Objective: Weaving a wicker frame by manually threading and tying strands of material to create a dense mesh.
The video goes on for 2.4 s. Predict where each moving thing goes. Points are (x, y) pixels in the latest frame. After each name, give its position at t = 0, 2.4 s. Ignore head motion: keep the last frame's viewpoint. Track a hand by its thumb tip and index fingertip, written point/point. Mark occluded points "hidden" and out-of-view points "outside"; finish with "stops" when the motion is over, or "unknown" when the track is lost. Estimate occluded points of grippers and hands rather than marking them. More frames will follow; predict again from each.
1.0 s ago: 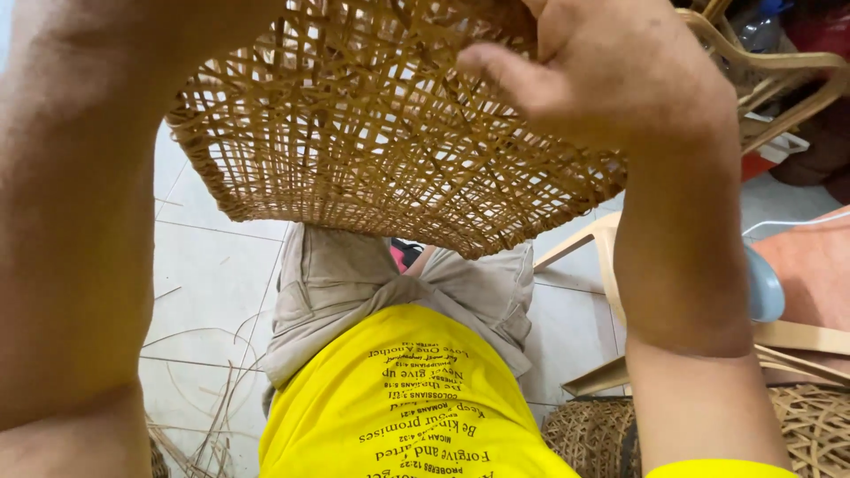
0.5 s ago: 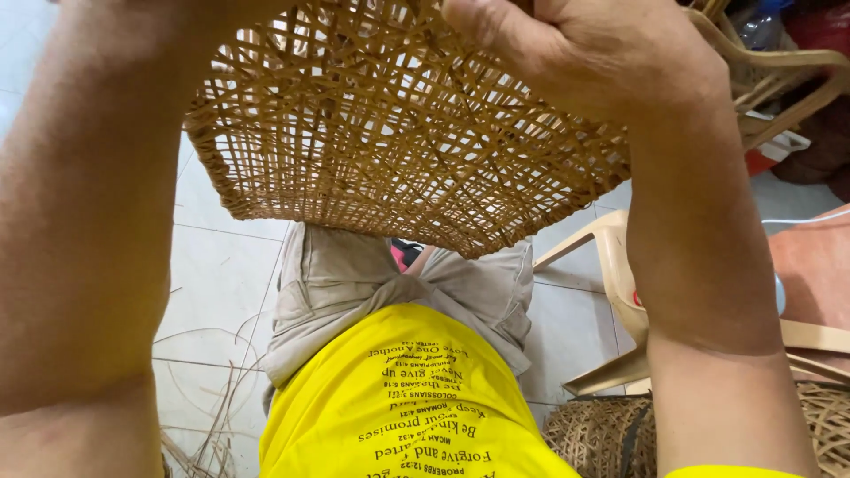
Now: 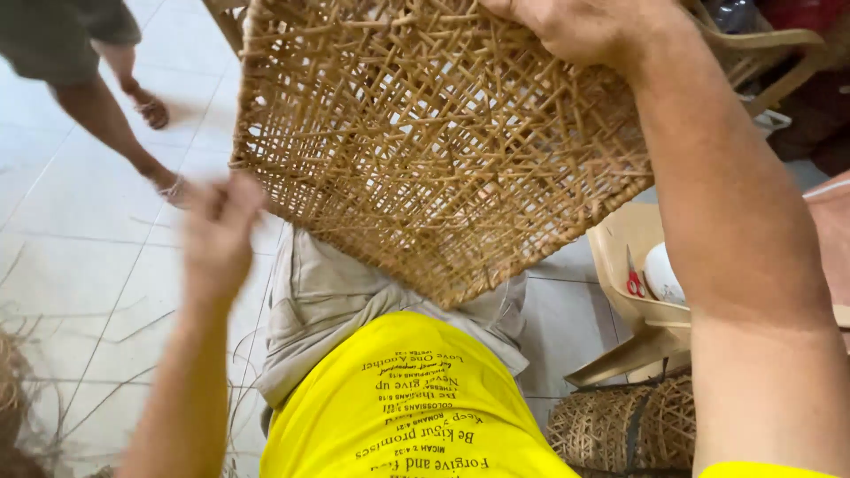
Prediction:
rectangular woven wicker panel: (432, 139) (425, 170)
left hand: (255, 186)/(255, 187) (378, 72)/(372, 73)
right hand: outside/(498, 25) (503, 86)/(498, 86)

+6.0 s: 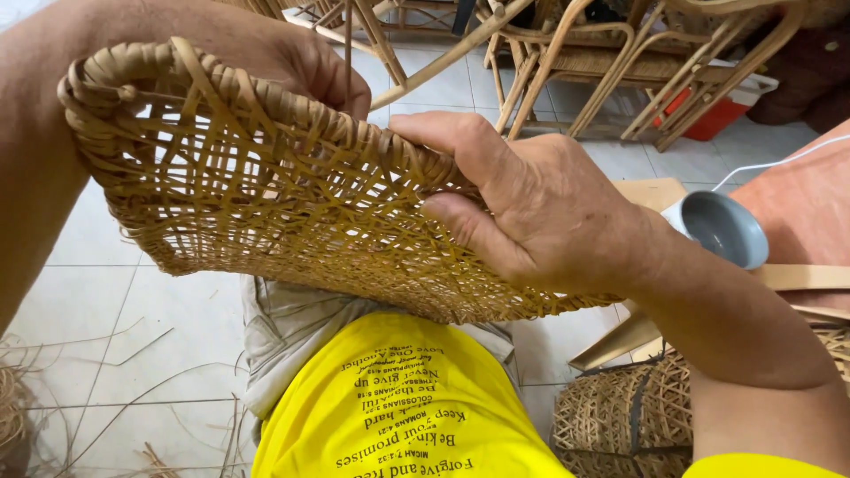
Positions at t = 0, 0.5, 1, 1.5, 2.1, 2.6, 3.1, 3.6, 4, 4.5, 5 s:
rectangular woven wicker panel: (339, 212) (346, 214) (356, 206) (371, 184) (318, 220) (326, 209) (320, 219) (334, 220) (330, 219) stops
thin wicker strand: hidden hidden hidden hidden hidden hidden (335, 213) (274, 218) (287, 277) (301, 251) (240, 259)
right hand: (436, 207)/(408, 125) (411, 191)/(382, 144) (422, 167)/(387, 125) (437, 133)/(408, 113) (379, 304)/(362, 287) (353, 321)/(347, 304) (344, 322)/(336, 315) (360, 313)/(369, 310) (363, 326)/(362, 321) (371, 293)/(358, 297) (340, 247)/(318, 235)

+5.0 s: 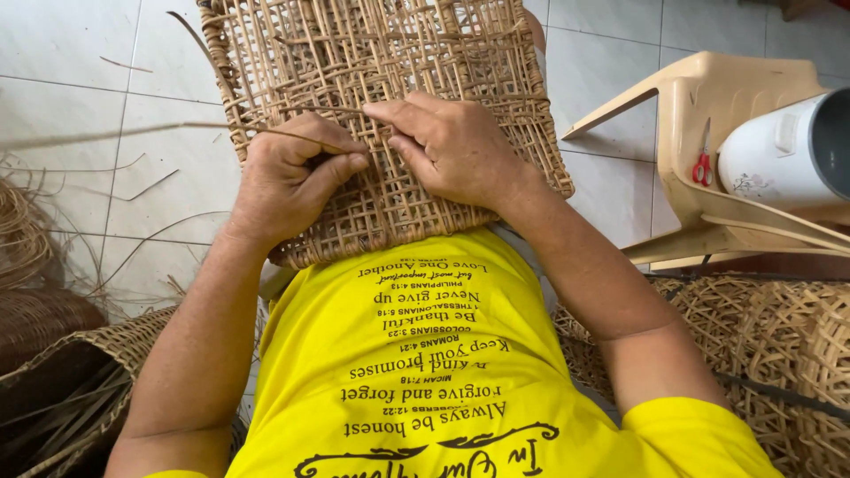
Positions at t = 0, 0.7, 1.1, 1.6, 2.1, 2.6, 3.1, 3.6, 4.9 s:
rectangular woven wicker panel: (381, 82) (396, 80) (403, 77) (354, 64) (357, 80) (404, 93) (382, 92) (379, 89) (378, 86)
thin wicker strand: (272, 131) (293, 98) (334, 71) (347, 59) (362, 44) (379, 28) (367, 118) (358, 92) (415, 110)
left hand: (360, 160)/(358, 156) (374, 145)/(369, 148) (380, 113)/(370, 126) unknown
right hand: (396, 129)/(369, 109) (409, 130)/(385, 126) (428, 209)/(413, 179) (462, 138)/(425, 101) (439, 146)/(416, 128) (416, 200)/(399, 183) (415, 232)/(410, 226) (408, 201)/(401, 188) (398, 158)/(402, 164)

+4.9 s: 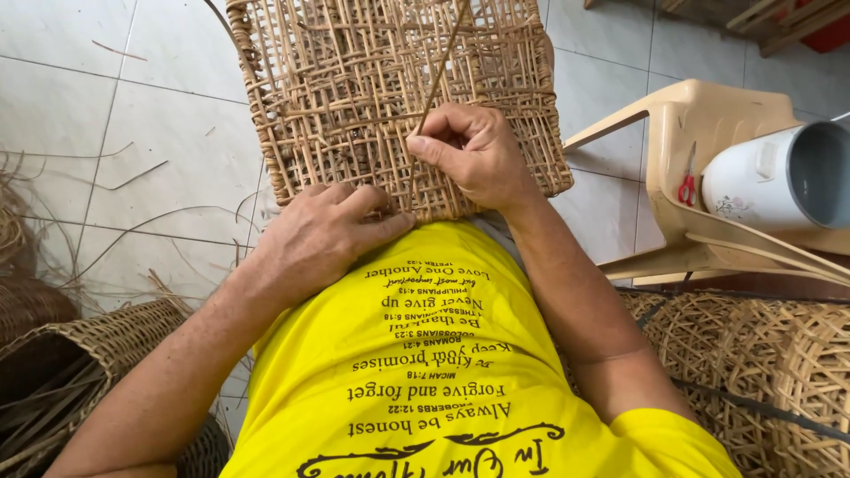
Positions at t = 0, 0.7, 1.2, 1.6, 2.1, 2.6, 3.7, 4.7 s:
rectangular woven wicker panel: (398, 73) (391, 84) (393, 83) (391, 78) (398, 73) (399, 75) (404, 56) (395, 45)
thin wicker strand: (432, 100) (469, 118) (447, 116) (451, 116) hidden hidden (420, 243) (423, 245)
left hand: (379, 232)/(409, 223) (385, 251)/(412, 224) (418, 233)/(405, 225) (425, 225)/(411, 212) stops
right hand: (411, 144)/(415, 150) (500, 70)/(505, 66) (468, 25)/(487, 57) (467, 58)/(477, 41) unknown

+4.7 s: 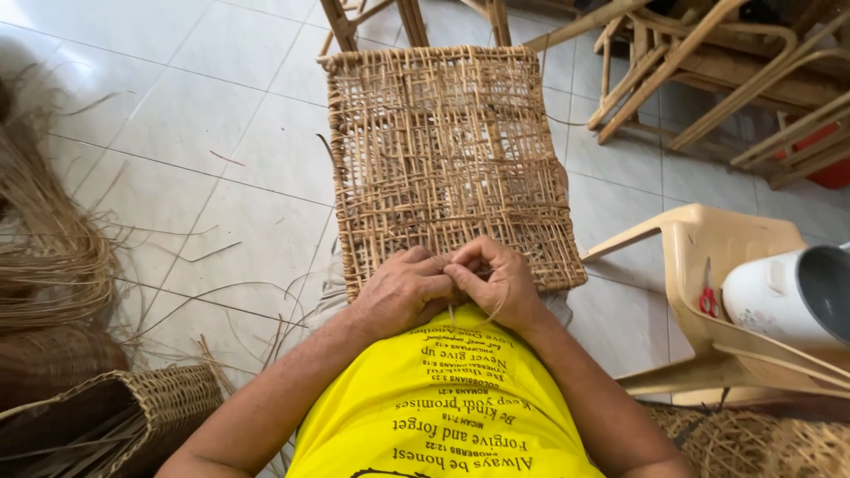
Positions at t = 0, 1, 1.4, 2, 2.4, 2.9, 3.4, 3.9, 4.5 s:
rectangular woven wicker panel: (448, 159) (449, 158) (450, 155) (448, 163) (445, 169) (449, 174) stops
thin wicker strand: (453, 311) (449, 321) (467, 335) (442, 314) (472, 327) (473, 334) (467, 307) (468, 263) (456, 266)
left hand: (454, 296)/(445, 294) (453, 297)/(451, 292) (449, 295)/(444, 294) (445, 292)/(439, 293) (443, 287)/(439, 291) (444, 291)/(441, 295) (441, 291)/(434, 299) (440, 274)/(442, 280) (434, 282)/(444, 283)
right hand: (450, 269)/(448, 263) (452, 267)/(449, 261) (451, 264)/(446, 249) (480, 276)/(487, 224) (486, 272)/(474, 260) (495, 279)/(482, 266) (490, 270)/(488, 255) (495, 250)/(490, 242) (469, 255)/(462, 251)

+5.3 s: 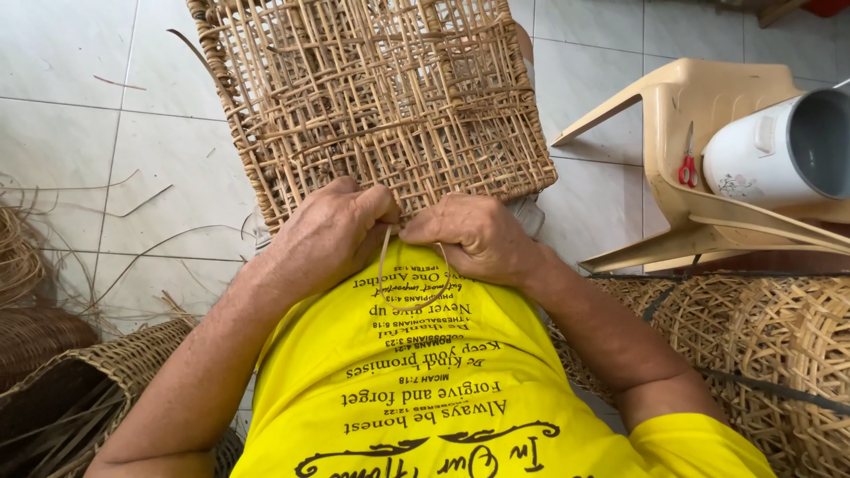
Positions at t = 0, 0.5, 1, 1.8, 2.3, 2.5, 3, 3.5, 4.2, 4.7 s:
thin wicker strand: (382, 266) (385, 284) (381, 284) (400, 278) (409, 263) (408, 252) (409, 261) (409, 277) (412, 252) (410, 205)
left hand: (384, 220)/(384, 228) (384, 224)/(386, 234) (389, 227)/(383, 231) (390, 230)/(384, 229) (388, 228)/(383, 224) (391, 227)/(385, 225) (392, 231)/(383, 230) (389, 228)/(387, 225) (388, 229)/(386, 228) (391, 241)/(384, 237)
right hand: (419, 238)/(407, 239) (422, 253)/(416, 252) (423, 243)/(414, 250) (410, 229)/(414, 238) (406, 226)/(403, 226) (414, 226)/(402, 222) (391, 211)/(398, 197) (397, 204)/(396, 199) (396, 198)/(398, 196) (371, 147)/(381, 154)

